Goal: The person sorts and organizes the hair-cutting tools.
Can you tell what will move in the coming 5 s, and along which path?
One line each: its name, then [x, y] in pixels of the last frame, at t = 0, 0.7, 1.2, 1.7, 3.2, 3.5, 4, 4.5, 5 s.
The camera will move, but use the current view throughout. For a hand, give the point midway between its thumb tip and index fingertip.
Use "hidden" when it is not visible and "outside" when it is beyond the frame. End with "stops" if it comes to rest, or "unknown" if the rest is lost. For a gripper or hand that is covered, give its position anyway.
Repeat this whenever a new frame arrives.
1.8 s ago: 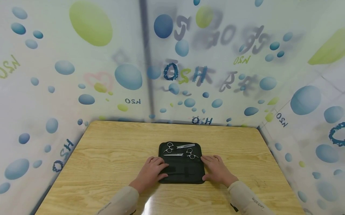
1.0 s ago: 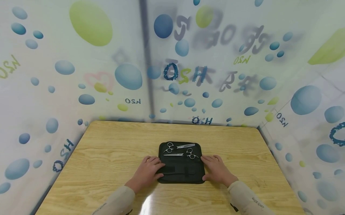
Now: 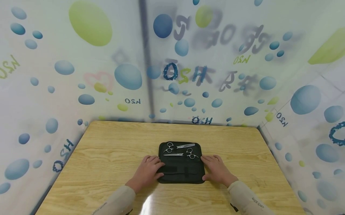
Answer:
left hand: [161, 169] [163, 169] [163, 170] [164, 170] [162, 171] [162, 171] [162, 170] [157, 159] [155, 149]

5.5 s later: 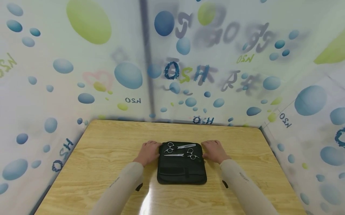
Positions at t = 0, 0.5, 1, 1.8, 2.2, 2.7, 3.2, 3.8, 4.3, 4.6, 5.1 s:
left hand: [157, 149] [158, 148] [158, 147] [158, 146] [158, 144] [158, 143] [159, 146] [159, 155] [159, 166] [158, 170] [159, 173]
right hand: [199, 149] [197, 149] [197, 149] [198, 147] [198, 145] [199, 143] [200, 147] [200, 155] [201, 163] [201, 165] [201, 167]

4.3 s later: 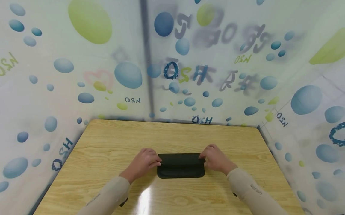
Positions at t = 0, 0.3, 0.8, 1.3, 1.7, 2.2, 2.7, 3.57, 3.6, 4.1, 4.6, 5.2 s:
left hand: [158, 164] [158, 169] [159, 171] [175, 167] [177, 167] unknown
right hand: [200, 161] [200, 164] [200, 166] [201, 157] [200, 156] [201, 158] [202, 159] [201, 158] [201, 158] [204, 161] [206, 164] [207, 169]

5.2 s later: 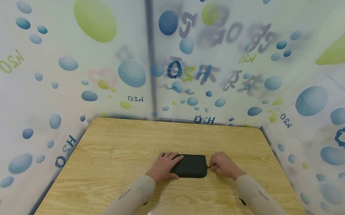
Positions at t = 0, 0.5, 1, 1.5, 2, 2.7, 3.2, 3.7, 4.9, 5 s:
right hand: [209, 169] [209, 174] [207, 178] [204, 181] [200, 182] [196, 181] [190, 181] [190, 182] [193, 179] [194, 180]

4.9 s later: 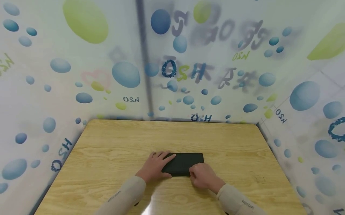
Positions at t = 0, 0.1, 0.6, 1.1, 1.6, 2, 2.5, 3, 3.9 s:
right hand: [190, 178] [191, 178] [182, 179] [181, 180] [181, 179] [181, 179] [181, 179] [182, 176] [187, 157]

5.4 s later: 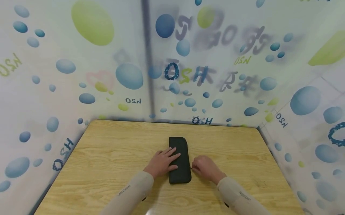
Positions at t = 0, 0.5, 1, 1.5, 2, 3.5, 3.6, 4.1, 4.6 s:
right hand: [190, 169] [191, 177] [193, 175] [197, 167] [198, 168] [190, 185] [190, 185] [188, 184] [197, 176]

